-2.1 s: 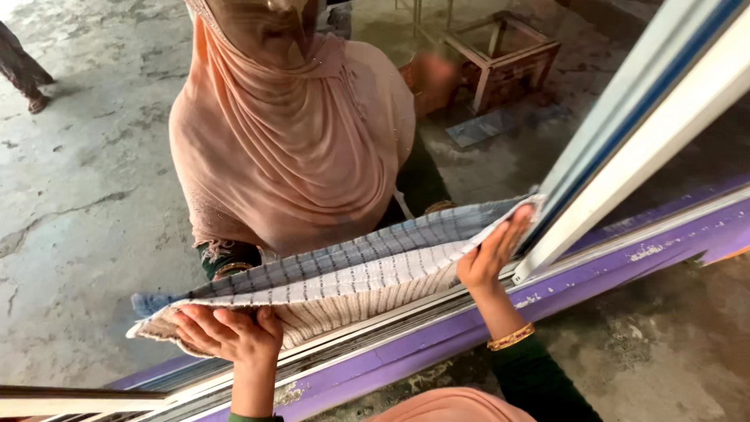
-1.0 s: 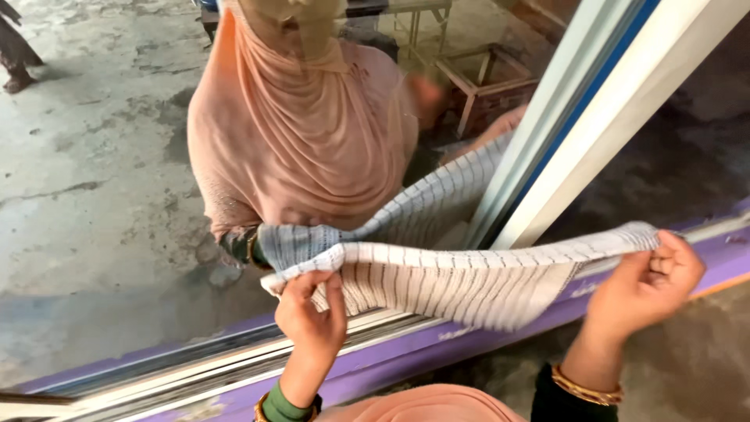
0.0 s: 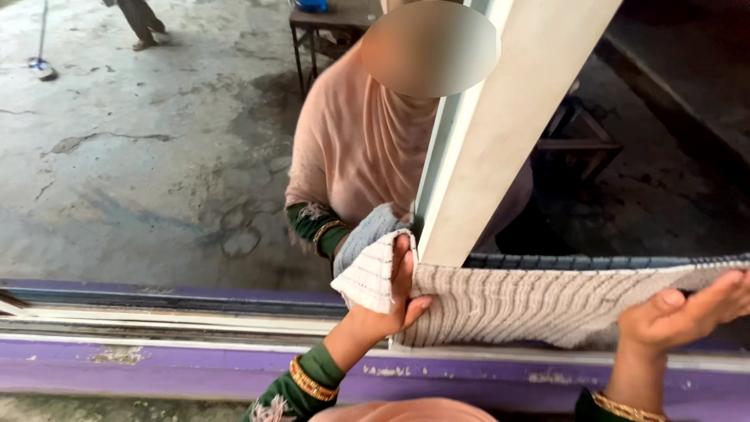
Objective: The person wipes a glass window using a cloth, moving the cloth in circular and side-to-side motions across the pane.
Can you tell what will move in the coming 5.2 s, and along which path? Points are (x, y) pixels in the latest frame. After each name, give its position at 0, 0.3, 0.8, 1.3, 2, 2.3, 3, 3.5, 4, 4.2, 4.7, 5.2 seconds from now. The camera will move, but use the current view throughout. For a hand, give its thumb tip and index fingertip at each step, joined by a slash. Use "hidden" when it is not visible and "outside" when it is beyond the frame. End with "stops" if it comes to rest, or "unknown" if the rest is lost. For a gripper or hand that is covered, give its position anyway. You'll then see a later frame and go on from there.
white striped cloth: (516, 305) (517, 312) (509, 322) (559, 310) (574, 316) (621, 307) (626, 314) (636, 305) (685, 288) (655, 294) (642, 305) (653, 316)
left hand: (431, 298)/(410, 252) (432, 312)/(423, 269) (417, 321)/(396, 281) (467, 293)/(455, 279) (487, 305)/(460, 279) (506, 287)/(490, 263) (534, 268)/(536, 283) (530, 291)/(545, 290) (571, 266)/(578, 244) (549, 278)/(547, 256) (544, 278)/(533, 251) (559, 295)/(551, 273)
right hand: (673, 290)/(731, 269) (655, 303)/(705, 286) (620, 315)/(687, 299) (653, 298)/(733, 287) (686, 308)/(749, 297) outside (749, 296)/outside outside outside outside outside outside

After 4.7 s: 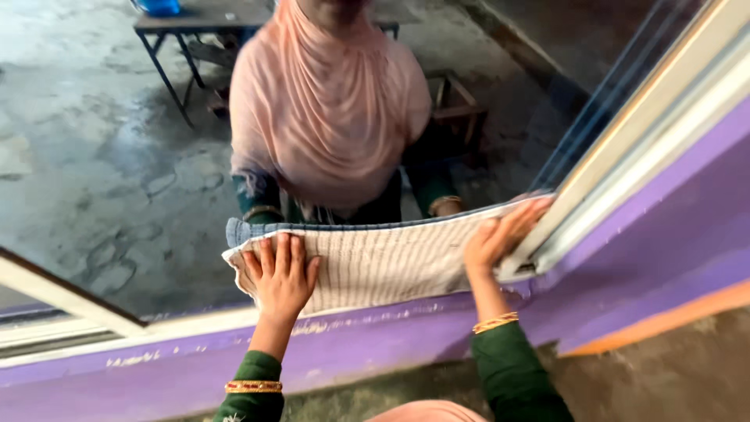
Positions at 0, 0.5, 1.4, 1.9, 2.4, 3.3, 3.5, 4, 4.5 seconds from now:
white striped cloth: (387, 263) (399, 270) (393, 277) (377, 230) (345, 289) (262, 263) (233, 226) (261, 285) (234, 247)
left hand: (316, 254)/(293, 231) (322, 268)/(293, 249) (316, 273)/(285, 258) (288, 217)/(243, 196) (284, 276)/(263, 258) (179, 259)/(125, 245) (109, 225)/(32, 203) (179, 274)/(128, 262) (109, 219)/(38, 186)
right hand: (494, 216)/(536, 199) (494, 239)/(525, 213) (478, 239)/(504, 215) (503, 172)/(529, 138) (428, 254)/(463, 236) (355, 225)/(391, 195) (339, 178)/(378, 133) (345, 260)/(363, 234) (337, 195)/(372, 151)

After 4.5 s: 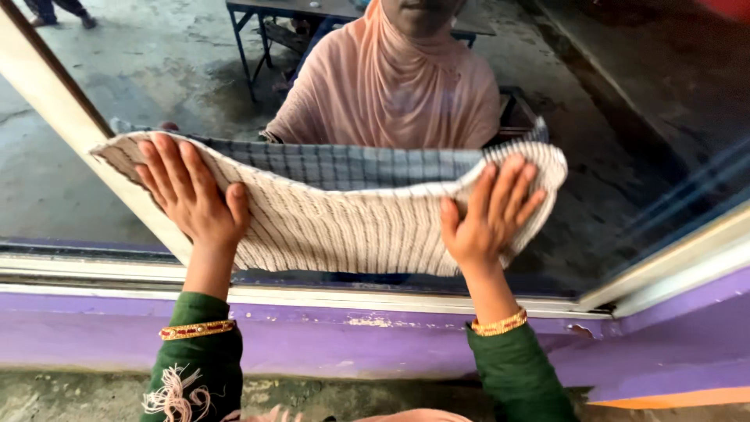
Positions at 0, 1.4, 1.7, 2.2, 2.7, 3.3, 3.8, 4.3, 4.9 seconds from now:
white striped cloth: (340, 229) (287, 220) (320, 235) (382, 198) (379, 187) (376, 195) (379, 209) (383, 208) (368, 193)
left hand: (232, 180)/(182, 137) (267, 208)/(235, 171) (299, 236)/(296, 210) (403, 278)/(443, 228) (491, 340)/(530, 309) (554, 379)/(612, 362) unknown
right hand: (444, 197)/(494, 160) (279, 206)/(250, 189) (318, 226)/(295, 211) (404, 135)/(370, 153) (381, 189)/(373, 158) (382, 205)/(383, 167) (409, 201)/(396, 170) (385, 205)/(383, 173) (376, 185)/(358, 157)

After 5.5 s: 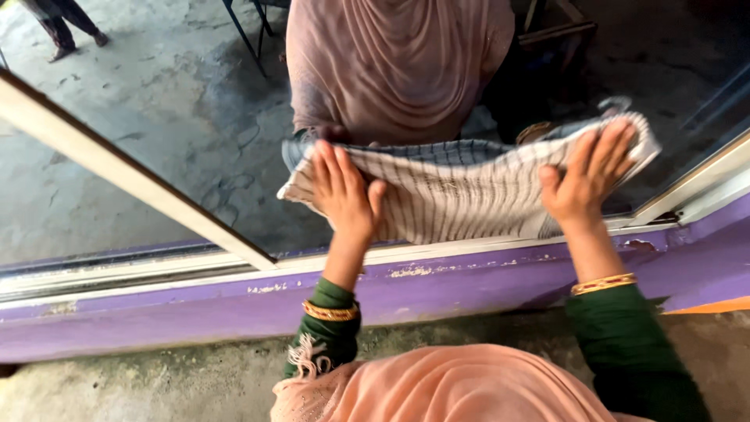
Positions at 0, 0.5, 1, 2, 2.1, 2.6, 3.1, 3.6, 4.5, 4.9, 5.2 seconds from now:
white striped cloth: (459, 197) (483, 171) (497, 185) (558, 169) (560, 170) (523, 183) (539, 168) (503, 219) (492, 239) (467, 199) (433, 243)
left hand: (381, 177)/(339, 143) (372, 181)/(339, 158) (392, 178)/(356, 150) (447, 173)/(426, 136) (446, 174)/(424, 138) (429, 195)/(409, 167) (408, 178)/(363, 144) (418, 217)/(386, 198) (421, 238)/(398, 220) (350, 202)/(312, 178) (350, 240)/(321, 223)
right hand: (551, 164)/(602, 122) (597, 139)/(668, 90) (637, 131)/(720, 75) outside outside (667, 156)/outside (704, 114)/outside (600, 206)/(651, 182) (577, 219)/(640, 201) (574, 187)/(647, 140) (513, 235)/(571, 211)

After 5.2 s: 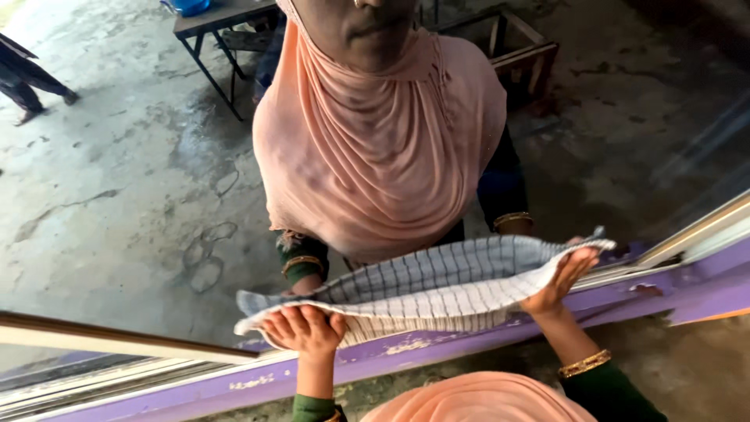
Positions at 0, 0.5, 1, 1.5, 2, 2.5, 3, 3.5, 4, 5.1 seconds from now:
white striped cloth: (428, 308) (357, 310) (359, 332) (377, 303) (419, 315) (478, 281) (533, 271) (514, 290) (447, 302) (308, 328)
left hand: (338, 315)/(303, 305) (224, 317)/(165, 308) (269, 333)/(224, 332) (254, 317)/(195, 311) (340, 307)/(295, 303) (378, 297)/(339, 290) (418, 298)/(398, 281) (409, 307)/(381, 298) (346, 302)/(317, 292) (241, 312)/(167, 280)
right hand: (511, 284)/(568, 257) (467, 256)/(518, 221) (455, 295)/(470, 276) (484, 254)/(522, 221) (513, 269)/(551, 248) (581, 250)/(637, 216) (645, 229)/(715, 197) (593, 274)/(645, 242) (532, 259)/(564, 220) (397, 271)/(411, 236)

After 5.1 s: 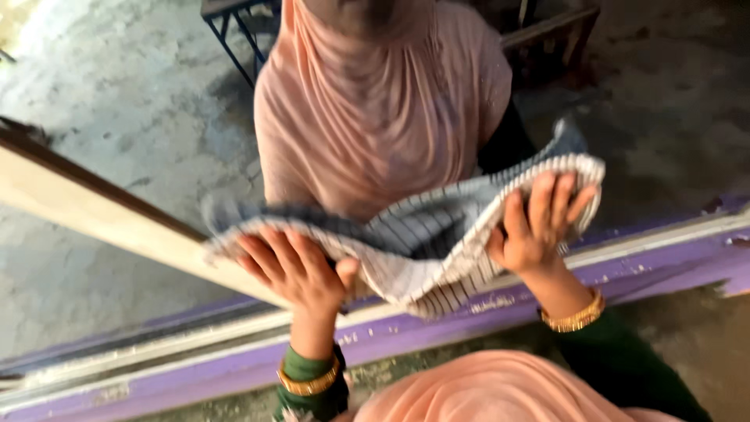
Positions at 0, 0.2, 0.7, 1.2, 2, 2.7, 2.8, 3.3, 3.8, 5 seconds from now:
white striped cloth: (416, 279) (422, 287) (479, 265) (519, 264) (628, 218) (643, 211) (652, 225) (577, 269) (546, 265) (423, 302)
left hand: (352, 262)/(288, 228) (369, 280)/(325, 260) (384, 279)/(355, 264) (425, 279)/(394, 270) (495, 253)/(470, 240) (506, 250)/(481, 241) (515, 253)/(487, 243) (483, 272)/(470, 256) (437, 259)/(404, 242) (378, 296)/(347, 282)
right hand: (491, 227)/(514, 188) (496, 253)/(516, 224) (586, 217)/(636, 190) (617, 224)/(669, 199) outside outside outside (647, 236)/(700, 206) (651, 204)/(703, 166) (490, 271)/(497, 263)

